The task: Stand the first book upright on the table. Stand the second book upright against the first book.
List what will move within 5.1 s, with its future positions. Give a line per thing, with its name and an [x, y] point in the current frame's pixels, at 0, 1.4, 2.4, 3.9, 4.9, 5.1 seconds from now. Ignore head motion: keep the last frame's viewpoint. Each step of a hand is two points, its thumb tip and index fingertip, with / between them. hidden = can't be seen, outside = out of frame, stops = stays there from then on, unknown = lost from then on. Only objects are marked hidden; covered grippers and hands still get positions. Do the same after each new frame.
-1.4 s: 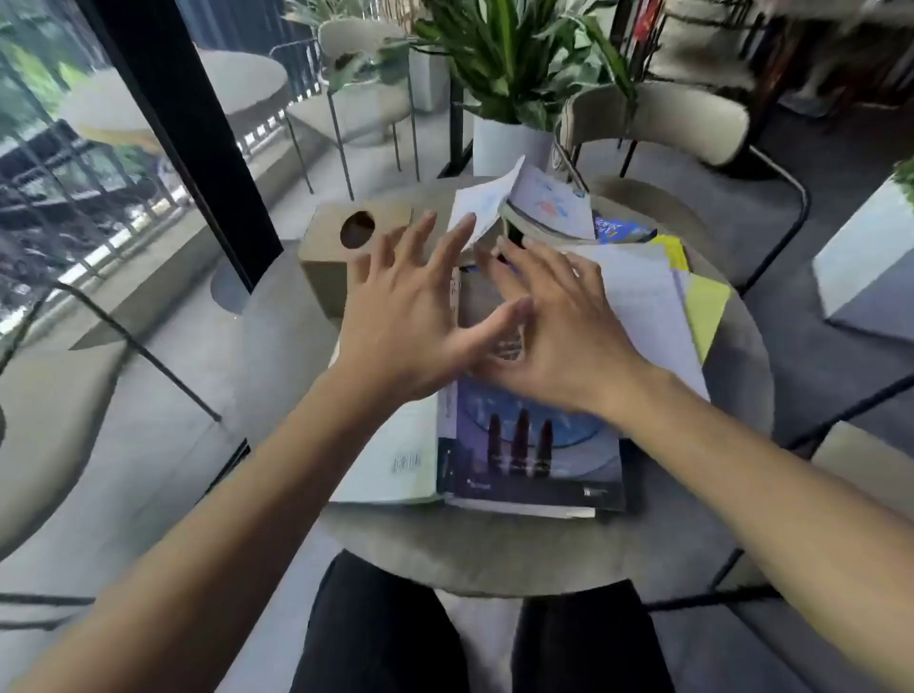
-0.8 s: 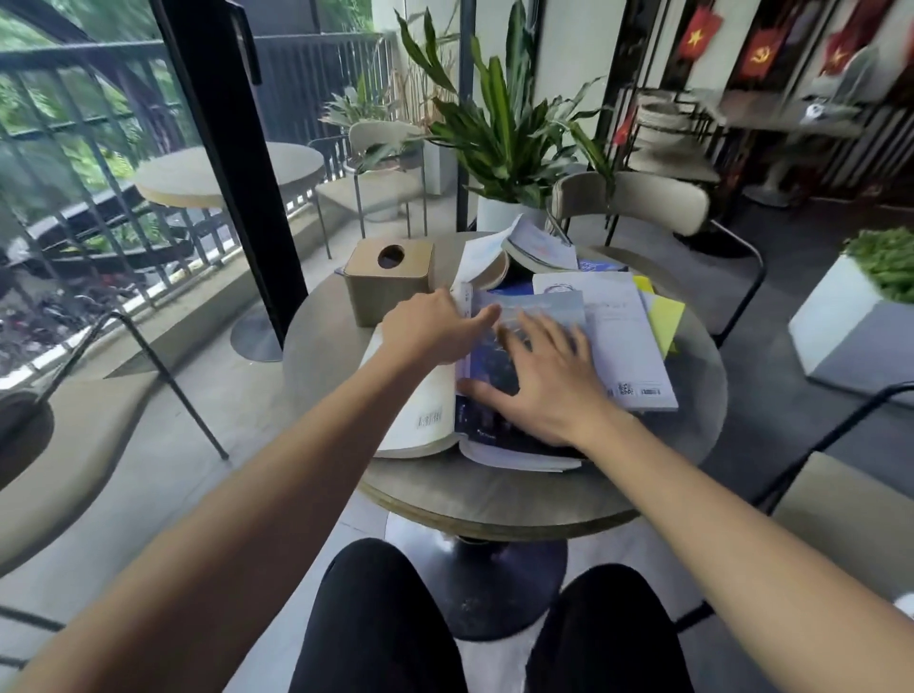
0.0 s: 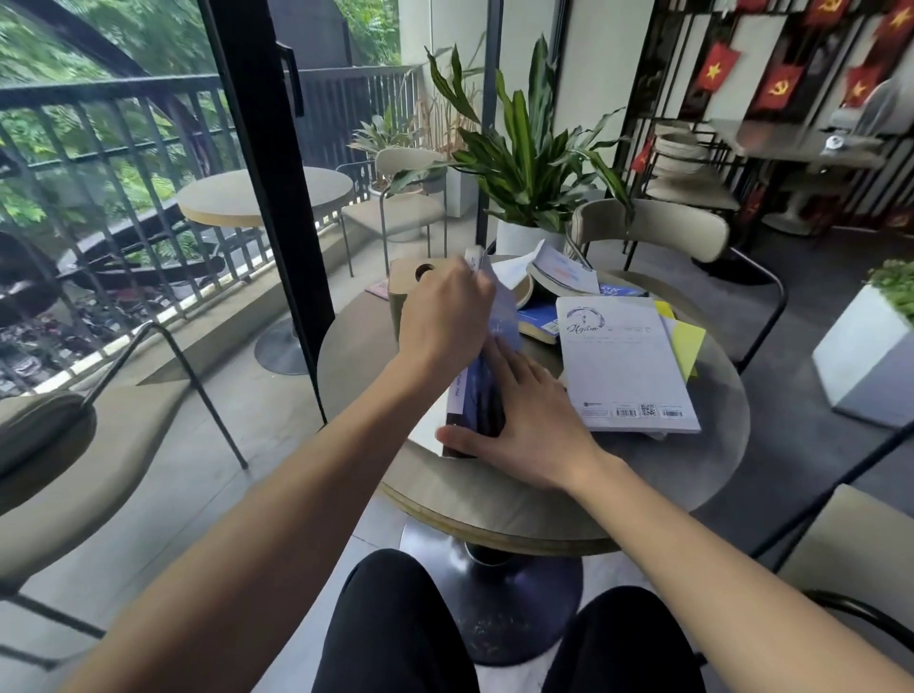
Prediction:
book with dark purple front and white back: [468, 374] [477, 311] [496, 305] [492, 313] stops
white book with round logo: [623, 363] [623, 363] [612, 365] [511, 322] stops
left hand: [465, 267]/[459, 287] [489, 361]/[462, 306] [502, 361]/[479, 308] [528, 332]/[486, 269] [540, 317]/[495, 269] [538, 316]/[495, 271]
right hand: [437, 428]/[484, 323] [489, 420]/[503, 319] [578, 364]/[657, 349] [475, 414]/[497, 330] [497, 411]/[504, 340] [536, 396]/[558, 329]

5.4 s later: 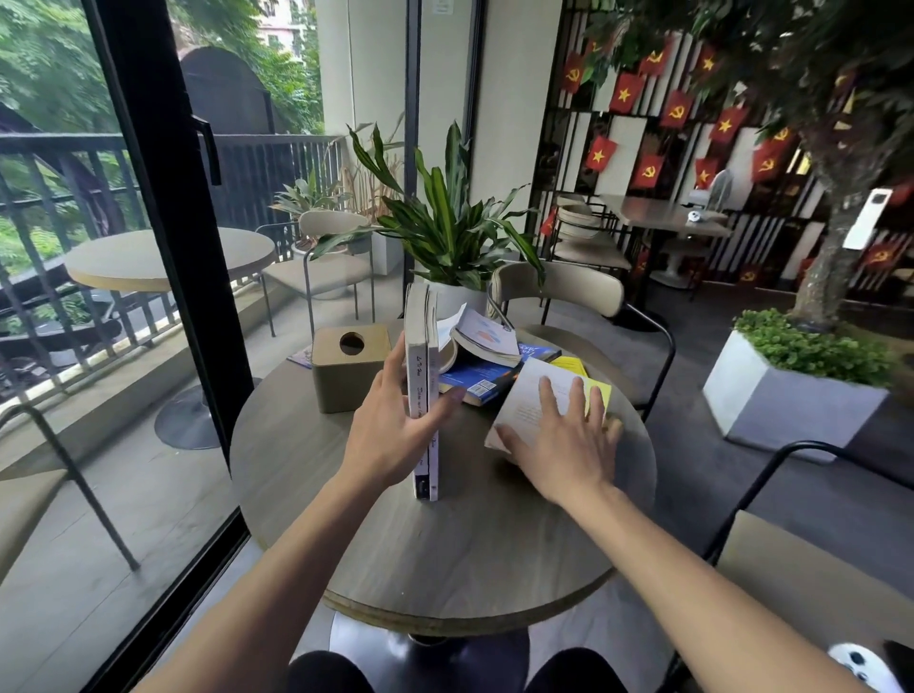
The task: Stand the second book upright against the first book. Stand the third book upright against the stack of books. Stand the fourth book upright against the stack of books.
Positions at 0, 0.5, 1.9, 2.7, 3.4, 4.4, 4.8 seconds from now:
book with dark purple front and white back: [418, 386] [417, 387] [419, 386] [425, 382] [424, 381] [407, 375] [401, 369]
white book with round logo: [433, 391] [433, 393] [433, 390] [440, 386] [438, 384] [423, 373] [414, 369]
white book with pale yellow spine: [550, 407] [553, 425] [448, 407] [451, 393] [451, 382] [432, 359] [420, 367]
pale lavender illustrated book: [476, 336] [476, 336] [476, 336] [476, 336] [476, 336] [476, 336] [455, 322]
left hand: [459, 385]/[414, 337] [459, 385]/[414, 340] [482, 409]/[416, 345] [469, 407]/[423, 350] [461, 423]/[422, 347] [451, 414]/[406, 362] [441, 406]/[402, 360]
right hand: [501, 422]/[549, 375] [515, 436]/[613, 416] [433, 450]/[438, 417] [426, 484]/[436, 403] [470, 459]/[458, 379] [448, 368]/[460, 315] [460, 359]/[461, 312]

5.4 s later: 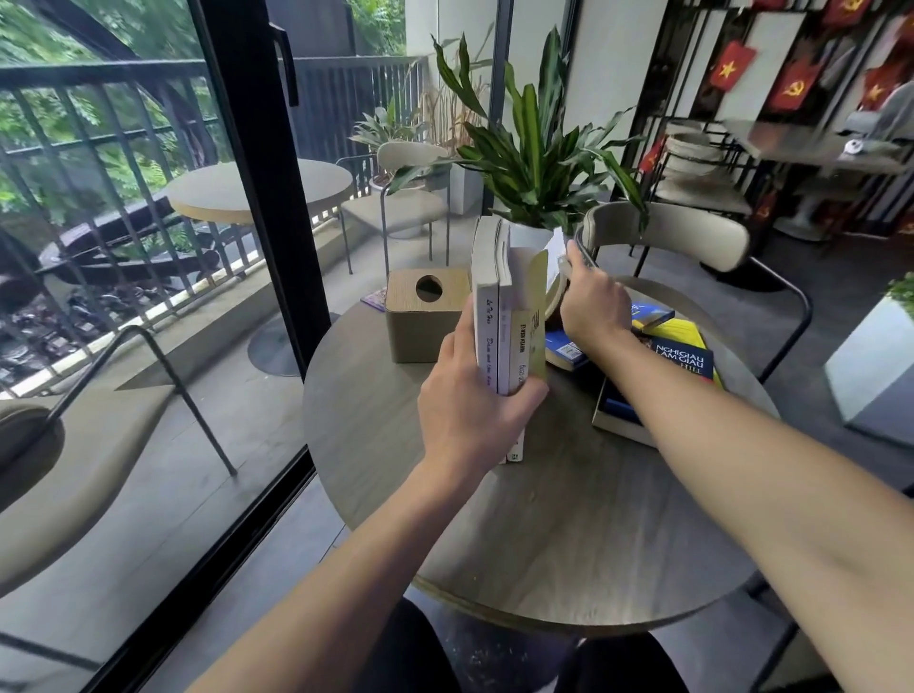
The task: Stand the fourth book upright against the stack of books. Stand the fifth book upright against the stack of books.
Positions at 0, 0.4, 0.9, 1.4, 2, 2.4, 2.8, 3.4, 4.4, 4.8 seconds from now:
book with dark purple front and white back: [487, 323] [488, 324] [510, 326] [516, 327] [517, 330] [508, 337] stops
white book with round logo: [504, 327] [506, 329] [528, 331] [534, 333] [534, 336] [527, 343] stops
white book with pale yellow spine: [524, 339] [525, 340] [544, 345] [551, 347] [550, 349] [542, 361] [541, 354] stops
pale lavender illustrated book: [557, 274] [582, 294] [580, 407] [592, 424] [611, 322] [586, 366] [584, 367] [584, 362] [569, 355] [567, 357]
blue paperback book: [607, 326] [607, 326] [607, 326] [607, 326] [607, 326] [607, 326] [607, 326] [607, 326] [613, 316] [611, 306]
left hand: [534, 371]/[483, 305] [539, 372]/[486, 309] [557, 382]/[502, 311] [560, 384]/[506, 301] [562, 378]/[505, 298] [579, 335]/[509, 280] [600, 363]/[505, 279] [575, 419]/[498, 317] [562, 428]/[482, 332] [562, 426]/[478, 330]
right hand: [585, 277]/[579, 235] [612, 309]/[624, 249] [559, 418]/[573, 338] [555, 324]/[545, 358] [599, 335]/[594, 338] [546, 430]/[546, 351] [524, 428]/[534, 363] [616, 396]/[586, 357] [617, 311]/[697, 289] [607, 304]/[629, 292]

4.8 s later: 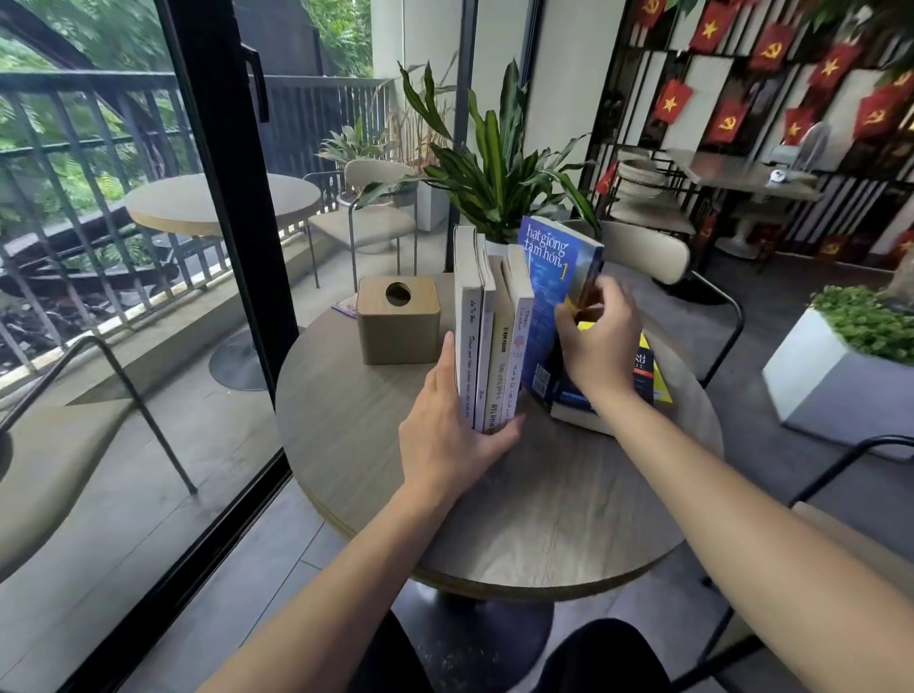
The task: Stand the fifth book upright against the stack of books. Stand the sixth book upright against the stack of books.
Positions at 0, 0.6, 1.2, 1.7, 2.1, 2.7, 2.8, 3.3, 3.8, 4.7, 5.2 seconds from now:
book with dark purple front and white back: [467, 332] [470, 337] [473, 334] [471, 333] [471, 332] [471, 333] [474, 333] [472, 322] [483, 315] stops
white book with round logo: [486, 336] [487, 341] [489, 339] [487, 339] [487, 337] [488, 338] [490, 338] [487, 326] [498, 319] stops
white book with pale yellow spine: [501, 346] [503, 352] [504, 348] [502, 349] [502, 347] [503, 348] [505, 347] [501, 335] [510, 329] stops
blue paperback book: [557, 300] [579, 359] [585, 344] [589, 345] [588, 341] [588, 344] [587, 344] [574, 327] [591, 321] [610, 316] [613, 314]
thick dark navy book with red band: [607, 386] [607, 386] [607, 386] [623, 385] [632, 358] [607, 366] [606, 365] [581, 345] [589, 343] [610, 335] [612, 333]
left hand: [522, 414]/[445, 328] [544, 422]/[455, 330] [547, 416]/[457, 332] [543, 418]/[456, 334] [543, 417]/[456, 334] [542, 415]/[458, 330] [541, 416]/[460, 330] [541, 401]/[469, 318] [550, 399]/[474, 315] [562, 388]/[471, 312] [562, 388]/[471, 314]
right hand: [559, 305]/[578, 295] [547, 328]/[550, 312] [578, 339]/[587, 331] [580, 378]/[660, 371] [635, 337]/[636, 349] [553, 365]/[564, 348] [553, 367]/[566, 352] [543, 357]/[553, 326] [543, 385]/[553, 338] [581, 379]/[627, 333] [577, 377]/[652, 377]

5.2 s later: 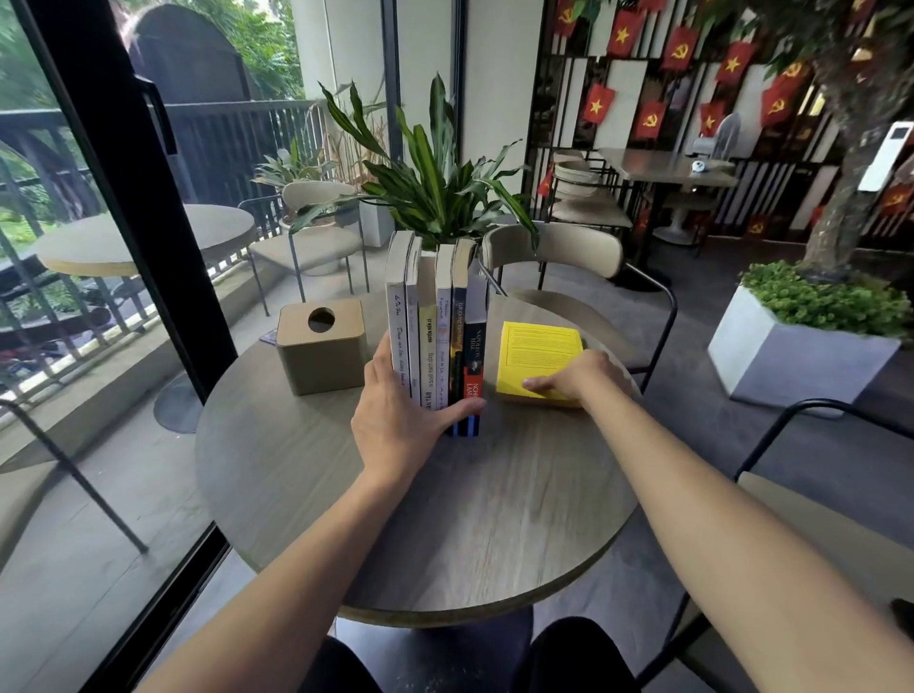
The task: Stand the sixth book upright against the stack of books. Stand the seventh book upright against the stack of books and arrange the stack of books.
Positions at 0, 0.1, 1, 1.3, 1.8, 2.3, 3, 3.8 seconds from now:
thin bright yellow book: [540, 360] [541, 357] [489, 346] [480, 339] [470, 334] [454, 312] [459, 314] [461, 316]
tan tissue box: [323, 344] [323, 344] [323, 344] [323, 344] [323, 344] [314, 337] [339, 345] [340, 353]
left hand: [486, 398]/[391, 334] [485, 397]/[390, 334] [442, 414]/[399, 328] [439, 414]/[400, 330] [430, 404]/[392, 321] [423, 396]/[392, 313] [424, 397]/[393, 328] [437, 393]/[412, 356]
right hand: [509, 383]/[585, 373] [514, 382]/[575, 375] [473, 415]/[480, 377] [444, 414]/[472, 375] [443, 411]/[471, 368] [426, 411]/[466, 358] [442, 401]/[466, 363] [450, 399]/[463, 363]

